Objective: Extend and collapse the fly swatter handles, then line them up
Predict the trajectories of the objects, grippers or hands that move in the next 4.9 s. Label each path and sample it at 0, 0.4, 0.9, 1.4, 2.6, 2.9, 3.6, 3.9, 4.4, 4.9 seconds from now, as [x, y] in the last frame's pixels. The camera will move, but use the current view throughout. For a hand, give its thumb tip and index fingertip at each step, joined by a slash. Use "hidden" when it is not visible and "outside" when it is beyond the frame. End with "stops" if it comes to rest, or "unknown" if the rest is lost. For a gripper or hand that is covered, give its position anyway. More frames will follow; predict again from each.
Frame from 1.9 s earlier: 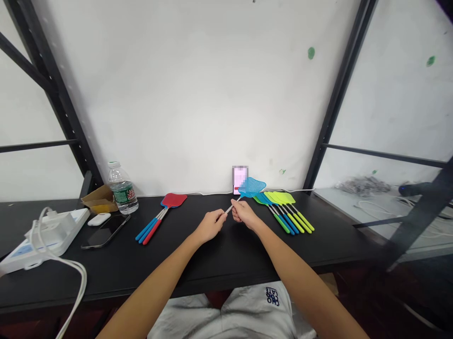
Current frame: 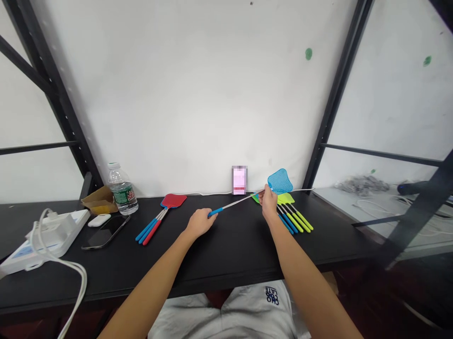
blue fly swatter: [246, 198] [244, 200] [230, 206] [227, 207] [227, 209] [226, 209] [227, 196] [224, 186] [262, 178] [305, 195]
left hand: [217, 214]/[211, 222] [215, 213]/[210, 222] [197, 213]/[194, 218] [195, 213]/[192, 218] [211, 216]/[205, 222] [212, 216]/[205, 222] [215, 208]/[209, 217] [215, 206]/[215, 218] [223, 216]/[218, 224] [222, 218]/[217, 225]

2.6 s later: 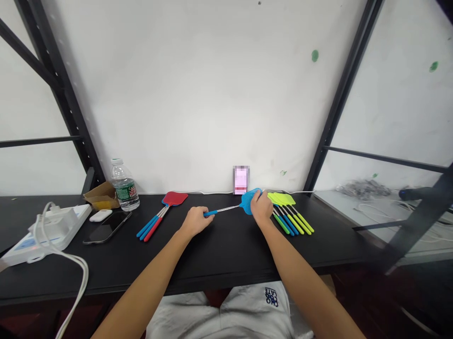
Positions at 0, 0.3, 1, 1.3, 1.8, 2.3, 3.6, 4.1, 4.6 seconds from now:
blue fly swatter: [229, 208] [228, 208] [230, 195] [227, 186] [266, 179] [307, 197] [300, 211] stops
red telescopic swatter handle: [154, 226] [154, 226] [154, 226] [154, 226] [154, 226] [154, 226] [154, 226] [159, 229] [190, 221]
red fly swatter head: [176, 198] [176, 198] [176, 198] [176, 198] [176, 198] [176, 198] [176, 198] [190, 201] [200, 188]
left hand: [213, 215]/[206, 221] [214, 215]/[207, 221] [217, 207]/[210, 216] [217, 205]/[216, 217] [225, 216]/[219, 224] [224, 217]/[219, 224] unknown
right hand: [259, 191]/[259, 196] [256, 192]/[257, 196] [259, 189]/[260, 191] [231, 200]/[230, 204] [252, 191]/[249, 194] [308, 203]/[308, 208] [308, 208]/[309, 215] [308, 206]/[308, 213] [270, 207]/[271, 214]

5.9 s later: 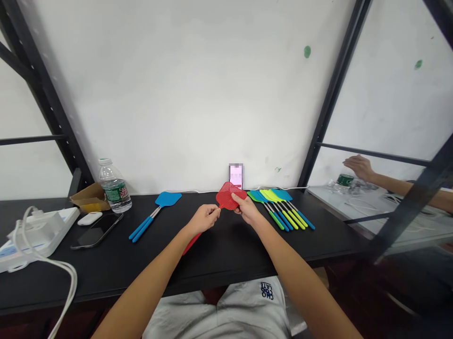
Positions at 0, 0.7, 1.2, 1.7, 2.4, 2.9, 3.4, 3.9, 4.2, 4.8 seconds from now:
red telescopic swatter handle: [200, 233] [201, 233] [200, 237] [217, 216] [220, 218] [221, 218] [223, 217] [225, 210] [223, 207] [220, 213]
red fly swatter head: [230, 197] [241, 206] stops
left hand: [222, 210]/[217, 218] [220, 213]/[216, 218] [224, 220]/[221, 223] [223, 215]/[219, 222] [224, 219]/[221, 223] [225, 219]/[219, 228] [225, 221]/[207, 224] [220, 216]/[206, 223] [219, 214]/[209, 223] [221, 219]/[212, 227]
right hand: [233, 193]/[234, 199] [244, 202]/[251, 202] [216, 215]/[224, 222] [233, 197]/[238, 206] [221, 211]/[227, 223] [221, 211]/[231, 219] [223, 211]/[234, 218] [233, 198]/[242, 206] [235, 196]/[239, 207] [227, 202]/[230, 212]

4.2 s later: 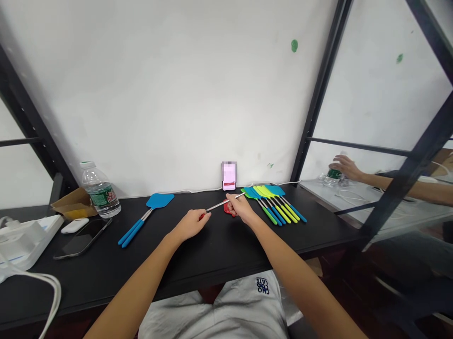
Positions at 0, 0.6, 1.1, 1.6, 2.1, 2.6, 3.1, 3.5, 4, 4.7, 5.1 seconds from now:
red telescopic swatter handle: [215, 206] [212, 213] [206, 217] [207, 217] [206, 218] [206, 218] [207, 218] [207, 218] [217, 213] [213, 209] [206, 205]
left hand: [211, 214]/[202, 223] [214, 218]/[205, 227] [206, 221]/[202, 228] [207, 221]/[203, 228] [207, 221]/[203, 228] [207, 221]/[202, 228] [207, 221]/[202, 228] [209, 220]/[203, 228] [220, 217]/[212, 225] [217, 212]/[209, 222] [214, 206]/[203, 219]
right hand: [227, 194]/[232, 205] [219, 201]/[223, 211] [234, 201]/[235, 205] [236, 207]/[241, 204] [236, 206]/[243, 202] [236, 205]/[243, 201] [233, 206]/[242, 202] [233, 199]/[239, 200] [231, 190]/[226, 201] [230, 188]/[225, 198] [213, 180]/[209, 191]

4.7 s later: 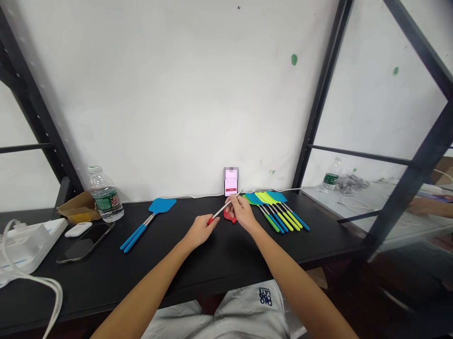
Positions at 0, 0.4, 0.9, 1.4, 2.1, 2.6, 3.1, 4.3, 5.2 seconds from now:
red telescopic swatter handle: [216, 215] [208, 210] [192, 215] [200, 214] [204, 215] [205, 214] [208, 212] [211, 215] [212, 219]
left hand: [220, 217]/[211, 228] [216, 212]/[205, 225] [206, 210]/[208, 216] [209, 212]/[209, 219] [214, 214]/[208, 221] [215, 217]/[210, 223] [217, 213]/[210, 221] [218, 215]/[214, 223] [216, 220]/[208, 229]
right hand: [233, 194]/[227, 203] [216, 186]/[212, 196] [185, 200]/[189, 207] [192, 199]/[195, 208] [195, 201]/[198, 209] [200, 201]/[201, 210] [218, 200]/[216, 199] [231, 207]/[242, 205] unknown

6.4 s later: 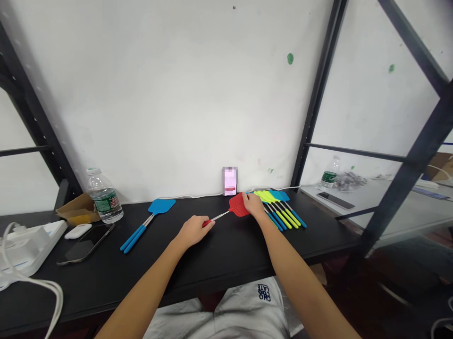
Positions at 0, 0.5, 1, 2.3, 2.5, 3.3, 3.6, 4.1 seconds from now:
red fly swatter head: [239, 204] [239, 206] [237, 206] [234, 206] [233, 206] stops
right hand: [244, 192]/[244, 200] [243, 193]/[244, 201] [238, 196]/[241, 202] stops

